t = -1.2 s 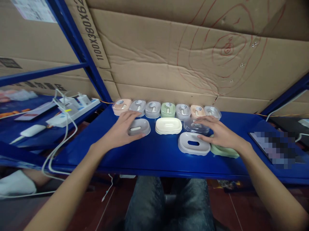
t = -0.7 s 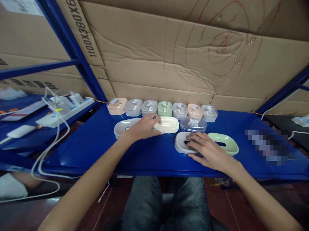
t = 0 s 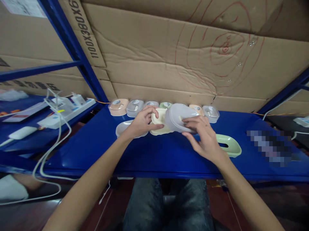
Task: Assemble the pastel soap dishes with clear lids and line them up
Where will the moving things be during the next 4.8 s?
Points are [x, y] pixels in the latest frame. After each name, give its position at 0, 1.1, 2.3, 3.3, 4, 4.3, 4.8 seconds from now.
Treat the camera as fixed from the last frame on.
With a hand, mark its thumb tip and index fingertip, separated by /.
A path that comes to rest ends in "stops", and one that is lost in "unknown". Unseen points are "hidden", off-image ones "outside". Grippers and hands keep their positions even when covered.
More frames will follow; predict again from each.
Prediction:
gray slotted soap tray: [182, 119] [168, 117] [163, 116] [167, 123] stops
cream soap dish base: [162, 119] [168, 119] [163, 117] hidden hidden hidden hidden
clear lid with sticker: [197, 126] [197, 126] [192, 126] [165, 120] [164, 123] stops
left hand: [163, 128]/[156, 119] [162, 119]/[162, 111] [156, 111]/[161, 109] [162, 113]/[168, 113] [166, 117]/[170, 117] [165, 115]/[170, 117] [166, 119]/[169, 117]
right hand: [184, 134]/[184, 130] [170, 127]/[170, 118] [190, 132]/[188, 123] [163, 133]/[162, 112] stops

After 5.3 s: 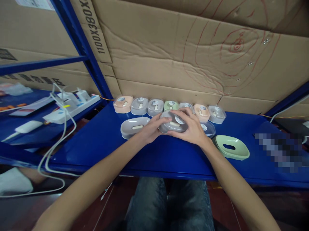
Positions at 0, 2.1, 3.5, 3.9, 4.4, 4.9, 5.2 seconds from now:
gray slotted soap tray: [173, 124] [239, 117] [246, 117] stops
clear lid with sticker: [174, 122] [239, 115] [245, 115] stops
green slotted soap tray: [232, 147] [232, 147] [189, 128] [182, 126] [178, 124] [180, 125] [181, 126]
cream soap dish base: hidden [170, 125] [173, 128] [173, 129] [177, 127] [179, 126] [179, 127]
left hand: [173, 119]/[174, 116] [171, 132]/[175, 129] [181, 143]/[177, 110] [183, 143]/[175, 108] [174, 127]/[175, 117] [173, 127]/[176, 117] [175, 127]/[178, 118]
right hand: [167, 132]/[169, 112] [247, 109]/[247, 112] [184, 146]/[183, 114] [184, 125]/[180, 114] [180, 125]/[180, 112] [183, 125]/[181, 112] [186, 124]/[181, 114]

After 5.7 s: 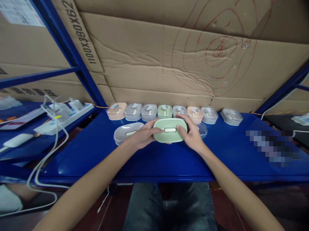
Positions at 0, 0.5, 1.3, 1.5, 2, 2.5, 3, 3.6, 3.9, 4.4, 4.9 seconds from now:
green slotted soap tray: [170, 130] [162, 120] [167, 130] [165, 131] [167, 134] [235, 129] [230, 129] stops
cream soap dish base: [170, 130] [163, 120] hidden hidden hidden hidden hidden hidden hidden hidden hidden
clear lid with sticker: [202, 130] [191, 131] [169, 129] [168, 130] [170, 133] [235, 127] [231, 127] stops
gray slotted soap tray: [128, 133] [128, 133] [128, 133] [128, 133] [128, 133] [128, 133] [133, 133] [151, 139] [170, 137] [170, 134] [175, 122]
cream soap dish base: hidden hidden hidden hidden hidden hidden [132, 134] [151, 139] [170, 138] [171, 136] [168, 135]
clear lid with sticker: hidden hidden hidden [203, 135] [203, 135] [203, 135] [203, 135] [197, 134] [196, 133] [202, 135] [202, 135]
left hand: [166, 131]/[168, 121] [158, 117]/[160, 114] [160, 116]/[171, 121] [163, 118]/[171, 121] [169, 134]/[170, 123] [168, 128]/[167, 119] [140, 146]/[138, 122] [152, 150]/[154, 131] [170, 149]/[174, 127] [169, 147]/[166, 121] [167, 144]/[164, 120]
right hand: [176, 125]/[174, 116] [189, 139]/[186, 125] [170, 144]/[164, 125] [168, 144]/[163, 126] [175, 137]/[176, 122] [240, 124]/[245, 124] [240, 122]/[248, 119] [196, 140]/[193, 127] [187, 141]/[185, 121] [172, 145]/[167, 127] [180, 128]/[174, 121]

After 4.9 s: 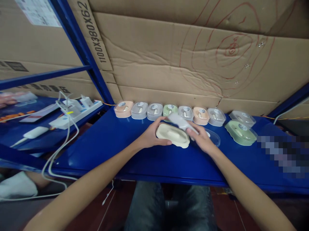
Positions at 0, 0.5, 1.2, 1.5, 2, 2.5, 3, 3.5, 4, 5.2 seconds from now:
gray slotted soap tray: [182, 123] [181, 128] [172, 136] [170, 134] [170, 137] [168, 140] [175, 142] [234, 140] [236, 139] [248, 120]
clear lid with sticker: [211, 137] [211, 137] [211, 137] [204, 136] [189, 133] [168, 136] [175, 139] [234, 137] [236, 136] [248, 117]
left hand: [172, 144]/[170, 119] [171, 144]/[170, 119] [170, 134]/[170, 127] [168, 132]/[168, 125] [165, 120]/[172, 128] [170, 131]/[172, 130] [173, 133]/[174, 131] [168, 123]/[176, 131] [171, 126]/[176, 133] [180, 133]/[179, 136]
right hand: [186, 128]/[179, 121] [180, 137]/[180, 120] [174, 147]/[173, 125] [199, 141]/[198, 131] [185, 141]/[183, 123] [171, 151]/[165, 133] [178, 162]/[177, 133] [227, 148]/[235, 130] [229, 143]/[238, 130] [242, 122]/[253, 115]

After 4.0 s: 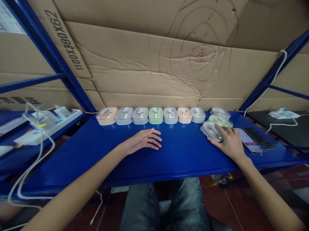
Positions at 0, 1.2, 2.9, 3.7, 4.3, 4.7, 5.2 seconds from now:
green slotted soap tray: [221, 121] [221, 121] [207, 112] [208, 115] stops
clear lid with sticker: [221, 119] [221, 119] [208, 110] [208, 113] stops
gray slotted soap tray: [212, 132] [222, 115] hidden [231, 115] stops
clear lid with sticker: [213, 130] [222, 113] hidden [232, 113] stops
gray slotted soap tray: [197, 116] [197, 116] [197, 116] [196, 117] [184, 133] [160, 134] [162, 135]
clear lid with sticker: [198, 113] [198, 113] [198, 113] [196, 114] [183, 131] [157, 129] [159, 131]
left hand: [156, 128]/[161, 134] [165, 133]/[165, 136] [215, 124]/[222, 113] [166, 128]/[168, 127] [157, 124]/[155, 129] [158, 138]/[160, 123] [160, 148]/[162, 123]
right hand: [210, 137]/[216, 125] [218, 117]/[227, 110] unknown

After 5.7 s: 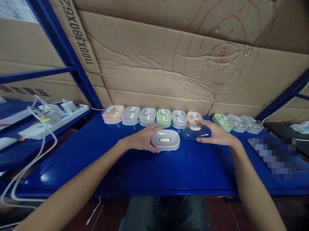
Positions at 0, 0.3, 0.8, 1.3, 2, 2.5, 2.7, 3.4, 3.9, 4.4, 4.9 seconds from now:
gray slotted soap tray: [165, 139] [164, 140] [168, 144] [170, 141] [191, 120] [176, 133] [170, 142] [168, 147] [168, 142] [164, 139] [174, 144]
cream soap dish base: [165, 140] [164, 140] [169, 145] [171, 144] [170, 145] [170, 146] [170, 150] [168, 147] [167, 143] [164, 139] [174, 145]
clear lid with sticker: [196, 131] [194, 138] [200, 139] [200, 139] [200, 139] [200, 139] [200, 139] [200, 139] [193, 137] [189, 138] [175, 142]
left hand: [160, 152]/[167, 130] [158, 151]/[165, 133] [165, 157]/[173, 133] [166, 156]/[169, 127] [166, 159]/[169, 130] [166, 158]/[169, 124] [166, 159]/[166, 122] [168, 164]/[172, 132] [167, 159]/[170, 134] [162, 152]/[166, 128] [171, 158]/[172, 125]
right hand: [196, 139]/[193, 122] [197, 148]/[190, 130] [166, 159]/[162, 137] [168, 154]/[164, 140] [203, 114]/[188, 116] [175, 140]/[174, 132] [169, 152]/[167, 140] [167, 159]/[162, 144] [184, 141]/[185, 135] [185, 144]/[181, 131] [172, 152]/[169, 131]

